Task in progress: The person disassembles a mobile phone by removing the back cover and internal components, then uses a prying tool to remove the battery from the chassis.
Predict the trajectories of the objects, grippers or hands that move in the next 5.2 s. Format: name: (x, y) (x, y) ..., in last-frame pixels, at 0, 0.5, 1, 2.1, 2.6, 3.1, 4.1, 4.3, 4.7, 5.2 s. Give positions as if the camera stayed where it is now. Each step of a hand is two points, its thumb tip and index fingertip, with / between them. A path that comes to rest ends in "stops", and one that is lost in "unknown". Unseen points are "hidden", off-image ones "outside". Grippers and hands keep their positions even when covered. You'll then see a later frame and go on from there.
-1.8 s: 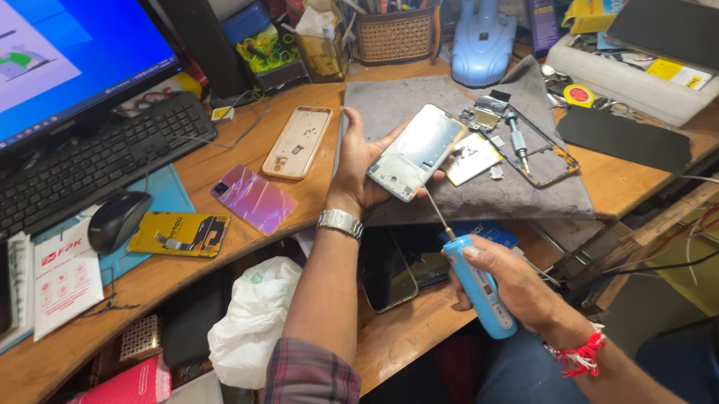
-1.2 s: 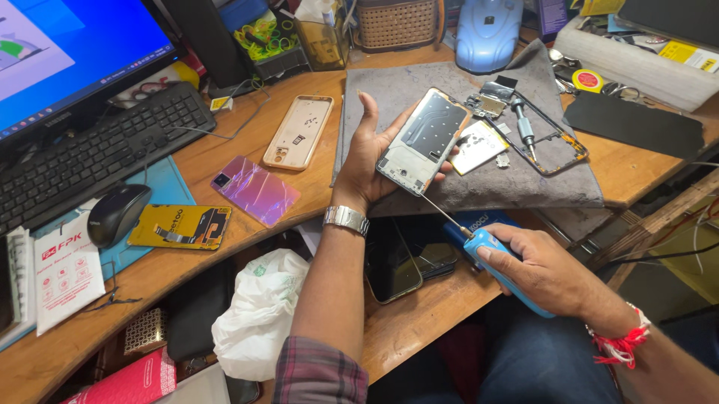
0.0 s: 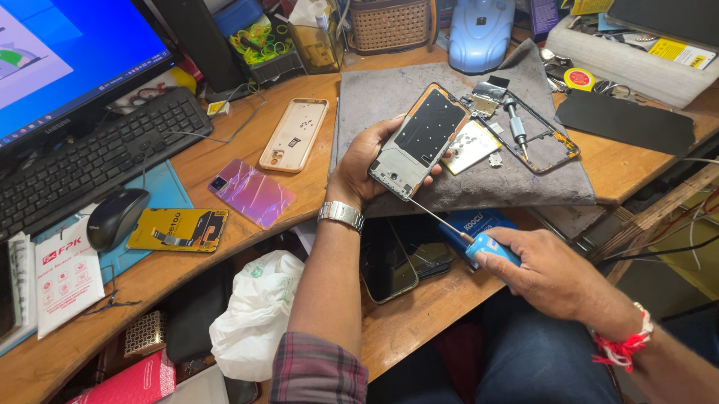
blue-handled tool with metal rod: (498, 256) (507, 229) (513, 211) (513, 206) (510, 205) (513, 207) (513, 203) (513, 202) (510, 216) (505, 226)
right hand: (474, 256)/(482, 256) (486, 243)/(493, 210) (493, 230)/(490, 193) (492, 225)/(492, 188) (490, 223)/(487, 186) (493, 224)/(490, 188) (502, 225)/(491, 183) (497, 224)/(492, 186) (490, 236)/(487, 195) (486, 242)/(485, 205)

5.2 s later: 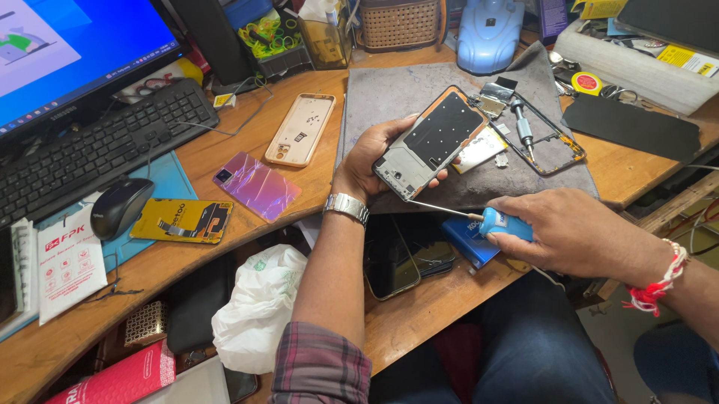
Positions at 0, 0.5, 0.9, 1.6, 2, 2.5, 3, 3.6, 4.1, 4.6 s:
phone chassis with black and silver plate: (430, 144) (430, 143) (428, 140) (427, 136) (424, 133) (424, 131) (426, 131) (423, 131) stops
blue-handled tool with metal rod: (510, 227) (506, 234) (497, 256) (489, 255) (484, 259) (478, 255) (477, 255) stops
left hand: (409, 117)/(444, 128) (409, 115)/(445, 128) (407, 114)/(443, 122) (403, 111)/(441, 119) (399, 109)/(439, 114) (396, 109)/(438, 111) (398, 108)/(439, 112) (396, 106)/(439, 111) (391, 104)/(436, 107) (393, 104)/(435, 106)
right hand: (490, 242)/(490, 205) (488, 249)/(489, 211) (473, 261)/(485, 246) (467, 256)/(480, 258) (466, 259)/(471, 256) (460, 256)/(464, 246) (459, 256)/(463, 246) (453, 259)/(458, 246) (459, 255)/(466, 238) (455, 254)/(461, 240)

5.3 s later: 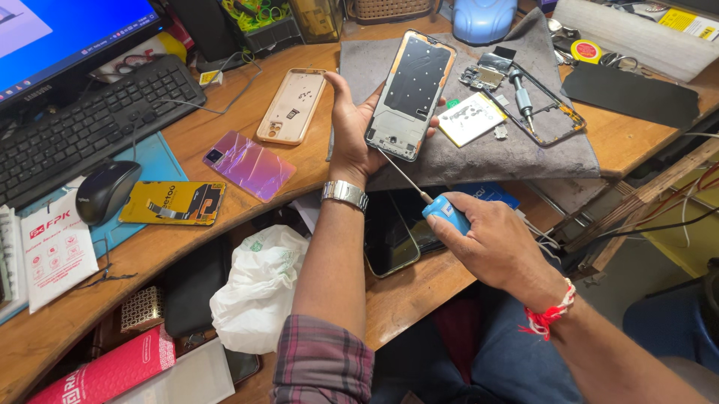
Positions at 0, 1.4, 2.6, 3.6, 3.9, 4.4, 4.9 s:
phone chassis with black and silver plate: (410, 97) (383, 82) (373, 101) (359, 103) (367, 98) stops
blue-handled tool with metal rod: (449, 218) (437, 212) (436, 228) (432, 237) (447, 237) (440, 238) (441, 236)
left hand: (322, 76)/(415, 72) (314, 82)/(393, 61) (317, 81)/(369, 55) (281, 99)/(347, 58) (285, 95)/(359, 55) (287, 95)/(368, 57) (287, 96)/(367, 57)
right hand: (434, 220)/(440, 204) (421, 214)/(429, 199) (421, 223)/(428, 211) (417, 236)/(423, 227) (431, 237)/(437, 222) (426, 235)/(431, 224) (426, 236)/(430, 224)

